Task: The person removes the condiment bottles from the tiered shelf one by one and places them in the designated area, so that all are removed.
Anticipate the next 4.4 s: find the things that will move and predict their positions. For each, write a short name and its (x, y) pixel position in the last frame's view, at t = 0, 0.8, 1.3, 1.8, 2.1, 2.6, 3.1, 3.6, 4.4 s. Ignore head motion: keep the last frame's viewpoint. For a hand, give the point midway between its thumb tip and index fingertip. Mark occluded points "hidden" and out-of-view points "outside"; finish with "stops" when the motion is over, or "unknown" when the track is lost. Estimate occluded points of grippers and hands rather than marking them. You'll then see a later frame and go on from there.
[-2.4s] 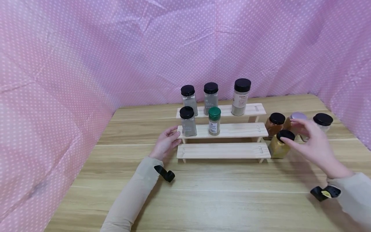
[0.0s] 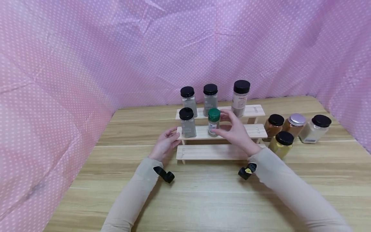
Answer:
small spice bottle with green cap: (214, 122) (213, 123) (213, 123) (214, 122) (217, 124) (226, 134) (244, 149) (279, 156) (312, 142)
right hand: (215, 120) (213, 120) (212, 120) (214, 120) (216, 122) (225, 132) (244, 147) (280, 156) (314, 142)

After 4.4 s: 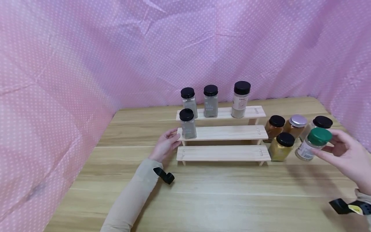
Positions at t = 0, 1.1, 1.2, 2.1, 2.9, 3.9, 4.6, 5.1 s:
small spice bottle with green cap: (313, 144) (305, 147) stops
right hand: (315, 143) (308, 148) (308, 147) (308, 146) (337, 138) (265, 135) (215, 126) (198, 122)

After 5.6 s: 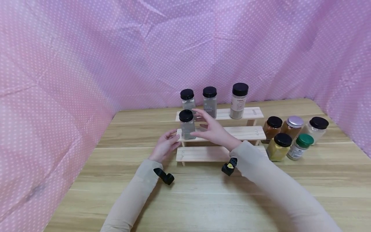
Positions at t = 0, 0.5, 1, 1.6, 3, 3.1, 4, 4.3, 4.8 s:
wide square jar of gray powder with black cap: (187, 124) (187, 125) (187, 125) (189, 126) (231, 150) (236, 148) (285, 143) (308, 138) (339, 133)
right hand: (190, 121) (188, 119) (187, 120) (190, 120) (235, 146) (240, 145) (298, 140) (324, 134) (354, 129)

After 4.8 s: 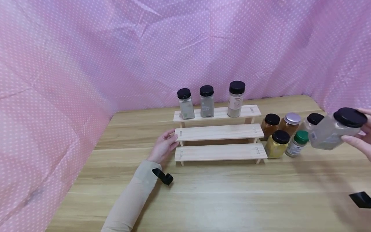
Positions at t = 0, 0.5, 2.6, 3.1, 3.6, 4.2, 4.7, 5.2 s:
wide square jar of gray powder with black cap: (336, 129) hidden (324, 145) stops

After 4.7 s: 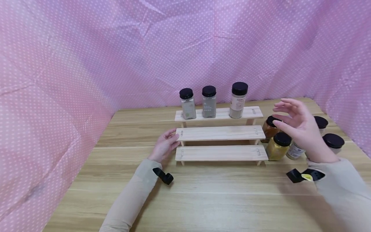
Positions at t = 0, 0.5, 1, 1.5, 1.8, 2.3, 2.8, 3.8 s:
tall round labeled spice bottle with black cap: (238, 101) (238, 101) (238, 101) (238, 100) (238, 101) (238, 102) (243, 103) (264, 136)
right hand: (279, 111) (256, 102) (245, 98) (241, 96) (240, 95) (239, 96) (244, 97) (269, 132)

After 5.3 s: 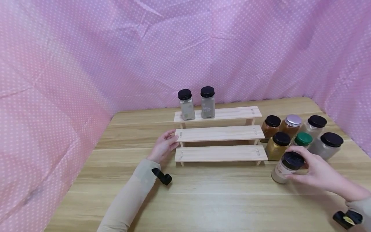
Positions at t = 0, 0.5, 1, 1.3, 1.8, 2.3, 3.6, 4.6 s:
square jar of dark gray spice with black cap: (208, 102) (208, 102) (208, 102) (208, 102) (208, 102) (208, 102) (208, 103) (222, 93)
right hand: (290, 167) (288, 167) (296, 154) (293, 132) (240, 113) (222, 99) (208, 97) (225, 84)

